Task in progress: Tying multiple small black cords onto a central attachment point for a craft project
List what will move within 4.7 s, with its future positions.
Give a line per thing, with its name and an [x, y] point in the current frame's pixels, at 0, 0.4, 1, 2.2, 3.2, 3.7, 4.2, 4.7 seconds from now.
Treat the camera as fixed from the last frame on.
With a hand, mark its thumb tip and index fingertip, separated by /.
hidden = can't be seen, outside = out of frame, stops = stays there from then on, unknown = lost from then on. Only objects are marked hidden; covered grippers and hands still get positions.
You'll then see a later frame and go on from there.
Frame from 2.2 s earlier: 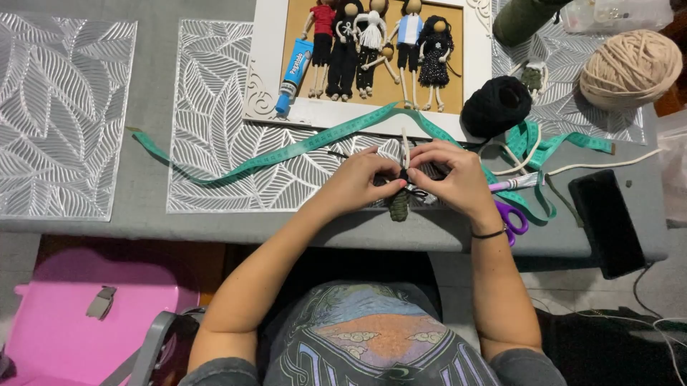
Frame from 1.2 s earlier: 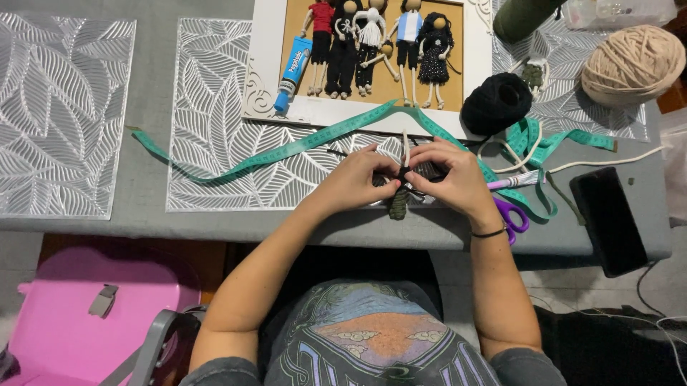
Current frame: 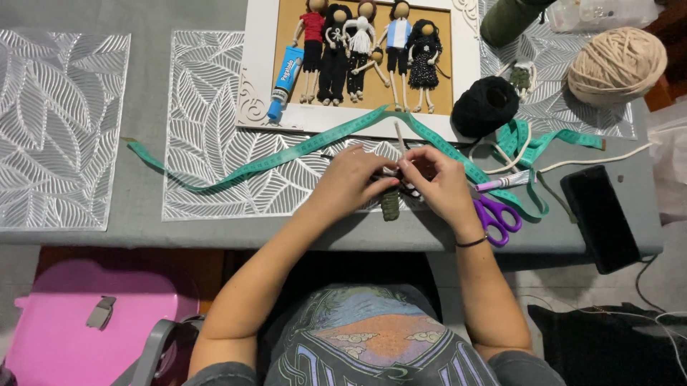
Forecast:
teal measuring tape: [349, 127] [349, 127] [396, 125] [363, 126] [363, 126] [344, 137] [391, 124] [406, 156]
length of black cord: hidden hidden hidden [472, 144] [442, 143] [415, 159] [422, 152] [431, 144]
left hand: [398, 182]/[397, 165] [402, 147]/[406, 131] [388, 136]/[395, 114] [464, 152]/[458, 154] [410, 157]/[403, 158] [201, 189]/[196, 180] [384, 141]/[382, 147] [374, 163]/[365, 146]
right hand: [399, 164]/[401, 158] [474, 138]/[471, 128] [476, 155]/[475, 154] [487, 145]/[485, 143] [409, 162]/[407, 152] [456, 157]/[454, 155] [400, 160]/[390, 161] [459, 170]/[454, 169]

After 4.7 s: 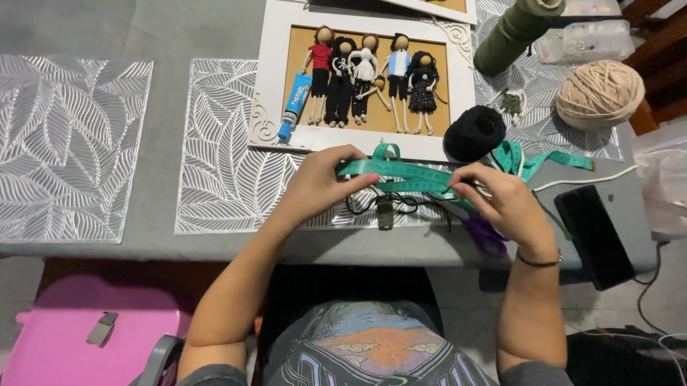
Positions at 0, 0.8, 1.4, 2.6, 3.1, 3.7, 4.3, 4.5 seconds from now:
teal measuring tape: [406, 174] [395, 170] [388, 155] [392, 164] [382, 155] [387, 154] [431, 162] [433, 147]
length of black cord: [429, 163] [414, 161] [375, 159] [328, 155] [305, 146] [313, 165] [300, 162] [300, 164]
left hand: [377, 180]/[368, 164] [380, 162]/[380, 152] [373, 157]/[388, 152] [215, 138]/[237, 139] [168, 134]/[189, 135] [203, 125]/[182, 98] [424, 155]/[422, 153] [421, 152]/[417, 150]
right hand: [457, 187]/[452, 186] [408, 174]/[407, 171] [379, 158]/[375, 156] [445, 164]/[437, 176] [443, 158]/[441, 162] [433, 155]/[430, 153] [432, 153]/[431, 153] [454, 162]/[451, 148]

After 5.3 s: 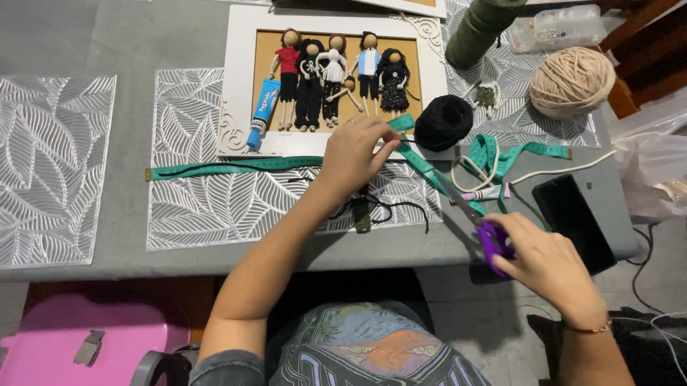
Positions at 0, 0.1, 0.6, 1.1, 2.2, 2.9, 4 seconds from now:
teal measuring tape: [404, 134] [392, 115] [381, 105] stops
length of black cord: [274, 169] [275, 169] [273, 170] [271, 173] [300, 193] [368, 177] [323, 228]
purple-handled scissors: [483, 228] [477, 241] [425, 200] [461, 217] [430, 249] stops
left hand: [400, 143]/[396, 143] [403, 146]/[400, 148] [406, 160]/[404, 159] [401, 159]/[402, 159] [159, 154]/[161, 157] [366, 193]/[365, 165] [275, 243]/[277, 241]
right hand: [493, 260]/[489, 220] [457, 262]/[472, 253] [407, 219]/[423, 220] [481, 233]/[473, 196] [431, 186]/[430, 184] [371, 191]/[365, 170] [377, 214]/[373, 211]

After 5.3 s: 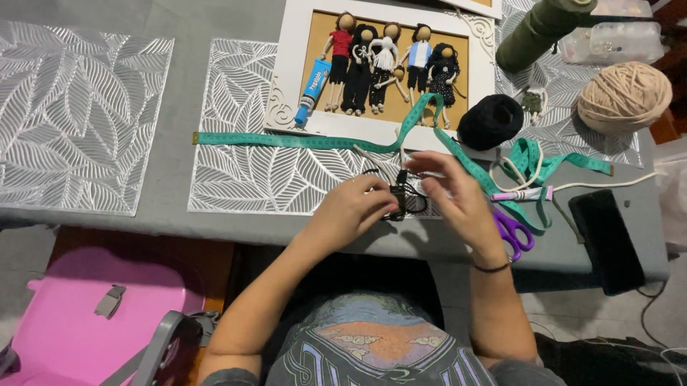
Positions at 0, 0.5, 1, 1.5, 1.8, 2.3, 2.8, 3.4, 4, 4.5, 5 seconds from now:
length of black cord: [395, 195] [395, 161] [400, 156] [389, 148] [383, 138] [393, 149] [392, 148] [395, 151] [393, 157] [393, 165] [401, 165]
left hand: [395, 209]/[390, 205] [378, 167]/[384, 161] [356, 155]/[350, 141] [368, 155]/[359, 151] [390, 163]/[384, 147] [392, 158]/[389, 143] [384, 147]/[377, 136] [390, 152]/[391, 145] [399, 141]/[395, 139] [400, 132]/[396, 136] [410, 179]/[409, 143]
right hand: [422, 181]/[413, 153] [412, 159]/[406, 158] [415, 150]/[414, 148] [403, 147]/[404, 143] [389, 139]/[389, 136] [393, 153]/[394, 147] [399, 156]/[400, 150] [395, 157]/[395, 150] [400, 166]/[401, 160] [399, 172]/[399, 166] [401, 175]/[405, 169]

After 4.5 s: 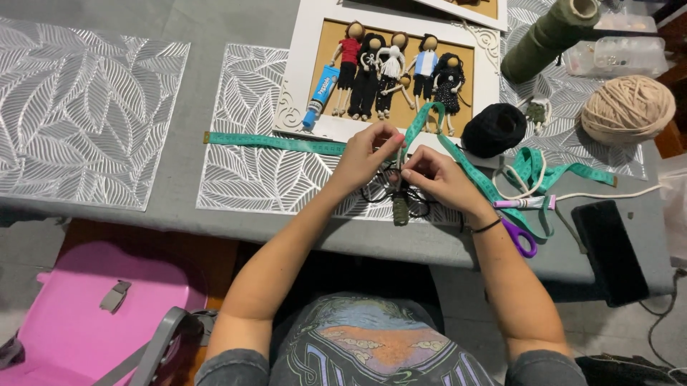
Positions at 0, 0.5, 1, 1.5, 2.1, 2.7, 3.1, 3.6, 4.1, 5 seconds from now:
length of black cord: [397, 169] [405, 169] [410, 170] [415, 168] [413, 170] [414, 173] [416, 172] [427, 167] [434, 169] [414, 179]
left hand: [405, 136]/[401, 141] [414, 183]/[414, 148] [407, 173]/[404, 167] [407, 170]/[403, 162] [407, 173]/[403, 169] [409, 176]/[410, 169] [410, 178]/[408, 171] [406, 175]/[403, 171] stops
right hand: [404, 177]/[403, 171] [405, 179]/[409, 173] [411, 177]/[412, 170] [423, 173]/[427, 164] [415, 176]/[414, 167] [414, 172]/[409, 165] [416, 172]/[415, 162] [448, 161]/[450, 157] [468, 170]/[468, 174] [421, 187]/[421, 181]

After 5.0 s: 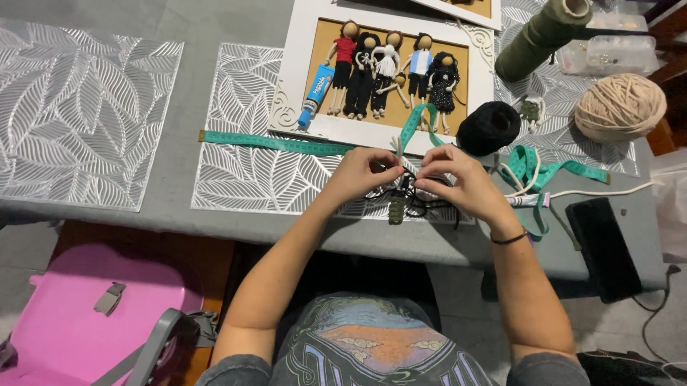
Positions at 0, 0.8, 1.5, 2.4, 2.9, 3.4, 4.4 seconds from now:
length of black cord: [411, 178] [411, 178] [408, 174] [403, 171] [400, 169] [385, 171] [385, 170]
left hand: [403, 173]/[400, 169] [409, 178]/[407, 174] [405, 181]/[402, 171] [398, 176]/[394, 173] [395, 179]/[395, 173] [371, 176]/[364, 145] [364, 172]/[366, 171]
right hand: [418, 186]/[418, 179] [416, 169]/[411, 164] [406, 177]/[408, 166] [401, 173]/[402, 169] [401, 174]/[405, 170] [391, 176]/[396, 168] [397, 176]/[398, 157]

